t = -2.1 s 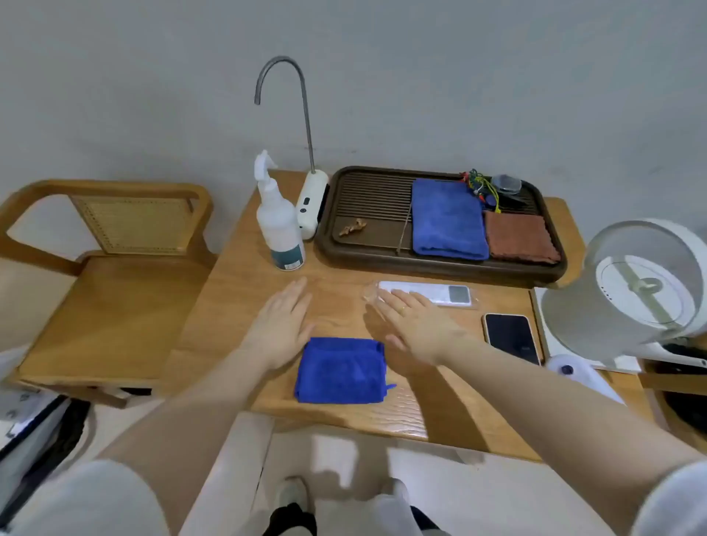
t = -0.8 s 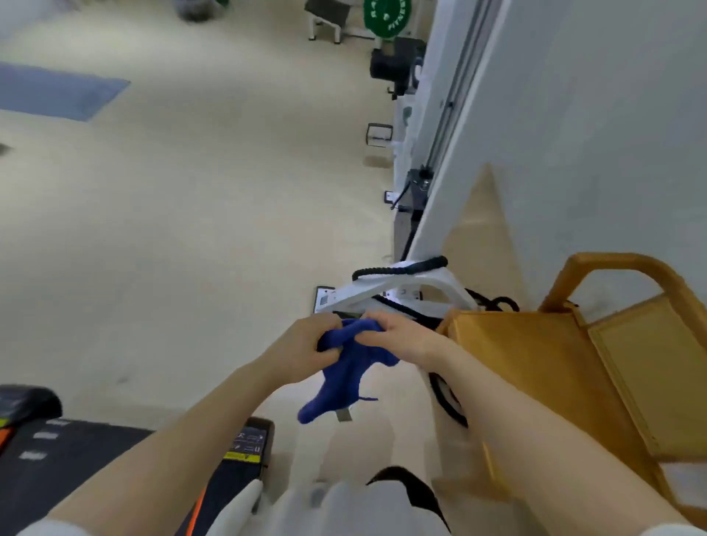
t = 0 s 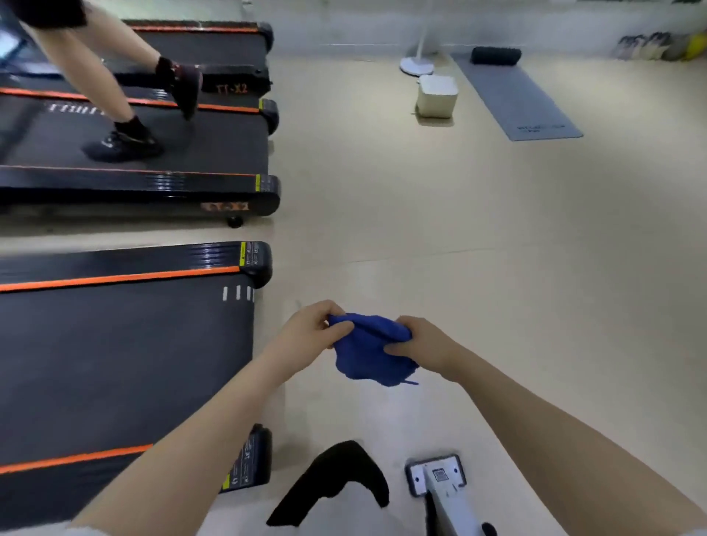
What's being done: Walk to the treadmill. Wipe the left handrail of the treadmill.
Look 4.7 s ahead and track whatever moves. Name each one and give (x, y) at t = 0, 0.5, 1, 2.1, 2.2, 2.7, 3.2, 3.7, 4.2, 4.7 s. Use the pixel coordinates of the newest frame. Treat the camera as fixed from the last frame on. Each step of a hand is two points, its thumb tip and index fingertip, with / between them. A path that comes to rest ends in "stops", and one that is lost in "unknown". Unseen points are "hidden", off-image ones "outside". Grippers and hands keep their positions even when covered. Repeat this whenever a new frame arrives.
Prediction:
bright blue towel: (372, 349) (271, 215) (200, 181) outside outside hidden hidden hidden hidden hidden
left hand: (350, 323)/(348, 329) (224, 195)/(244, 196) (176, 165)/(170, 160) outside outside unknown
right hand: (390, 350)/(393, 345) (277, 190)/(266, 200) (185, 161)/(175, 180) outside outside unknown

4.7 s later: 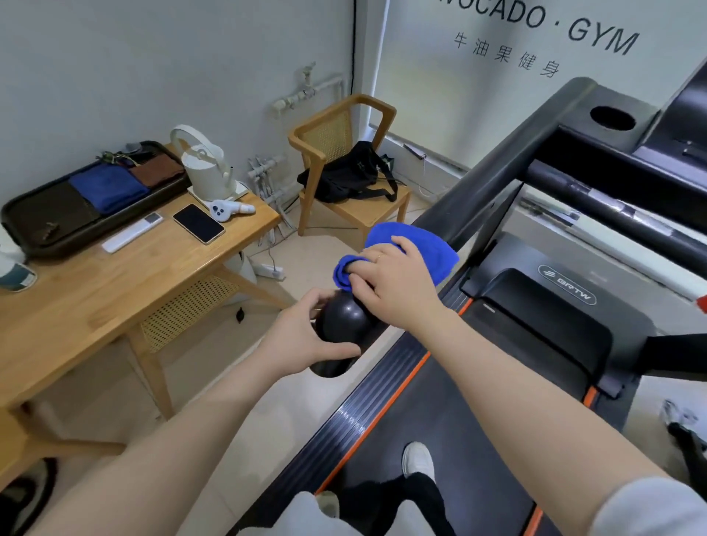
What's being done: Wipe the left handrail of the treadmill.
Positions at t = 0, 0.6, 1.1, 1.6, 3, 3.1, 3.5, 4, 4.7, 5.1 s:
bright blue towel: (403, 256) (394, 262) (405, 240) (375, 277) (494, 178) (496, 178) (453, 208) (466, 196) (447, 227) (368, 309)
left hand: (362, 352)/(349, 298) (363, 351)/(332, 313) (356, 348)/(333, 311) (365, 348)/(321, 312) (440, 262)/(399, 223) (437, 262)/(399, 229) (432, 265)/(393, 244) (434, 258)/(396, 238) (321, 302)/(339, 301) (328, 318)/(347, 314)
right hand: (357, 270)/(352, 278) (322, 279)/(344, 298) (350, 259)/(353, 261) (313, 301)/(332, 312) (459, 174)/(454, 187) (457, 175)/(459, 194) (415, 221)/(413, 227) (425, 201)/(417, 203) (406, 213)/(411, 236) (323, 332)/(313, 318)

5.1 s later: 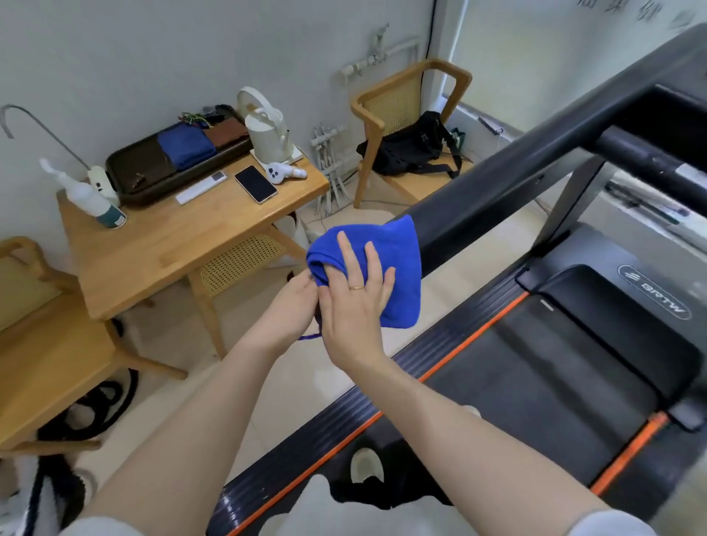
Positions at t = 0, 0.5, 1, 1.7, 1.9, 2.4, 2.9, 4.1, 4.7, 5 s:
bright blue towel: (373, 269) (453, 228) (376, 296) (422, 230) (438, 221) (486, 185) (489, 179) (493, 179) (566, 125) (570, 126)
left hand: (333, 272)/(353, 272) (330, 258)/(352, 248) (331, 263)/(353, 256) (328, 265)/(346, 254) (344, 248)/(358, 251) (443, 234)/(406, 217) (451, 230)/(412, 192) (461, 226)/(435, 192) (535, 144)/(492, 129) (565, 148)/(518, 134)
right hand: (323, 283)/(320, 271) (450, 220)/(475, 197) (379, 280)/(394, 267) (365, 233)/(363, 234) (378, 213)/(393, 225) (425, 176)/(433, 193) (441, 170)/(453, 179) (462, 200)/(451, 195) (521, 111)/(531, 128) (512, 123)/(527, 140)

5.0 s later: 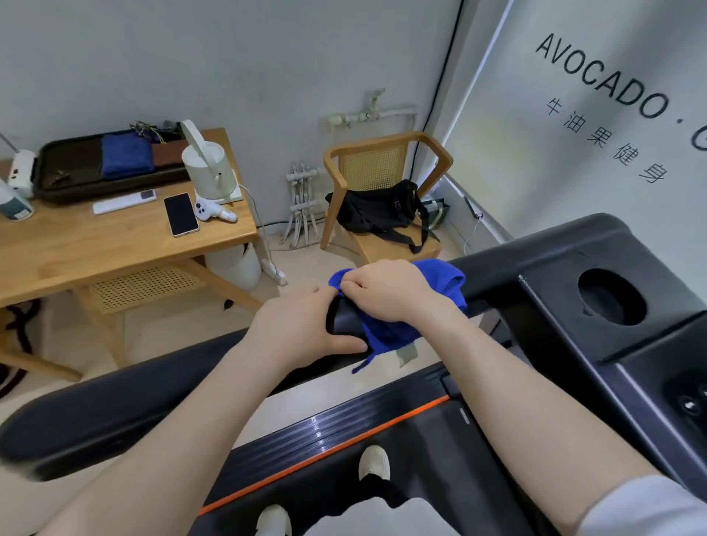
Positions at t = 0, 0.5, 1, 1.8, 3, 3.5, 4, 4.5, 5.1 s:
bright blue towel: (409, 298) (440, 277) (452, 284) (362, 343) (357, 322) (502, 264) (480, 272) (592, 236) (540, 264)
left hand: (369, 335)/(346, 291) (372, 330)/(343, 290) (352, 331)/(339, 288) (212, 375)/(212, 327) (277, 351)/(277, 315) (401, 315)/(395, 265) (435, 308)/(404, 275) (494, 292)/(485, 240) (486, 294)/(480, 246)
right hand: (346, 275)/(361, 297) (380, 264)/(393, 279) (408, 263)/(412, 281) (330, 334)/(355, 308) (305, 311)/(307, 297) (454, 245)/(450, 257) (426, 252)/(421, 261) (569, 206)/(559, 223) (508, 230)/(494, 230)

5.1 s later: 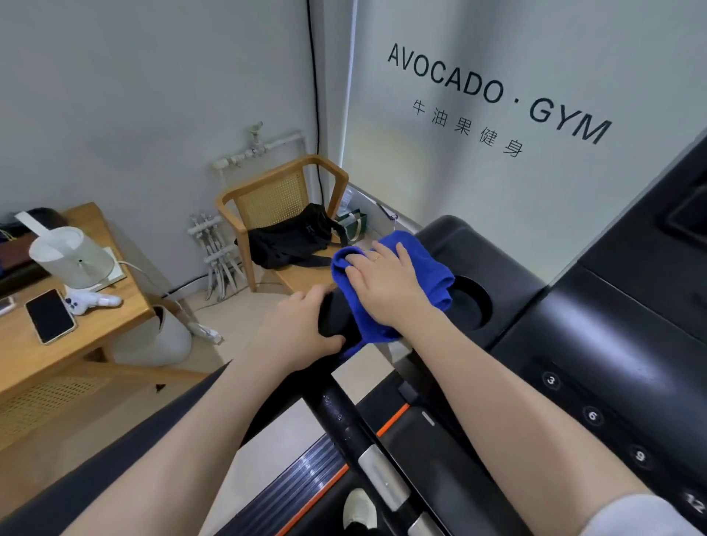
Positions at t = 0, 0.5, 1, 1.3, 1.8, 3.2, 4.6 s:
bright blue towel: (395, 285) (481, 247) (493, 266) (466, 265) (433, 320) (471, 322) (465, 275)
left hand: (345, 336)/(333, 285) (361, 319)/(354, 266) stops
right hand: (352, 262)/(349, 262) (458, 220)/(462, 218) (475, 251)/(488, 240) (428, 257)/(436, 244) (406, 328)/(408, 346) (438, 300)/(444, 323) (452, 262)/(451, 250)

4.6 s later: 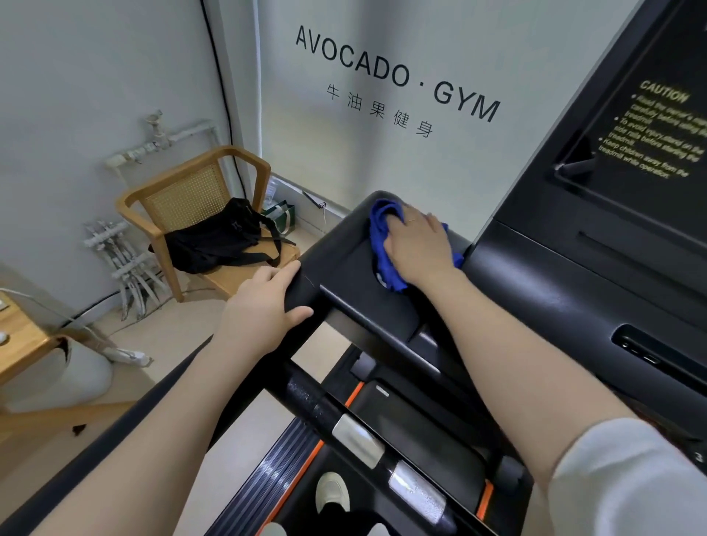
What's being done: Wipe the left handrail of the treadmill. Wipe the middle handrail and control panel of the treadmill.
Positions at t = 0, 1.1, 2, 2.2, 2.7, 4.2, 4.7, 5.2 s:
bright blue towel: (403, 243) (401, 308) (306, 395) (304, 392) (296, 393) (327, 414) outside (419, 501)
left hand: (311, 301)/(295, 252) (263, 325)/(255, 284) (205, 392)/(190, 339) (205, 386)/(192, 335) (200, 388)/(187, 338) (207, 388)/(204, 339) (278, 433)/(312, 382) (296, 451)/(331, 398)
right hand: (390, 233)/(387, 221) (376, 316)/(395, 300) (309, 347)/(308, 368) (303, 349)/(306, 369) (278, 354)/(304, 360) (284, 378)/(310, 368) outside/(470, 535) (385, 505)/(393, 496)

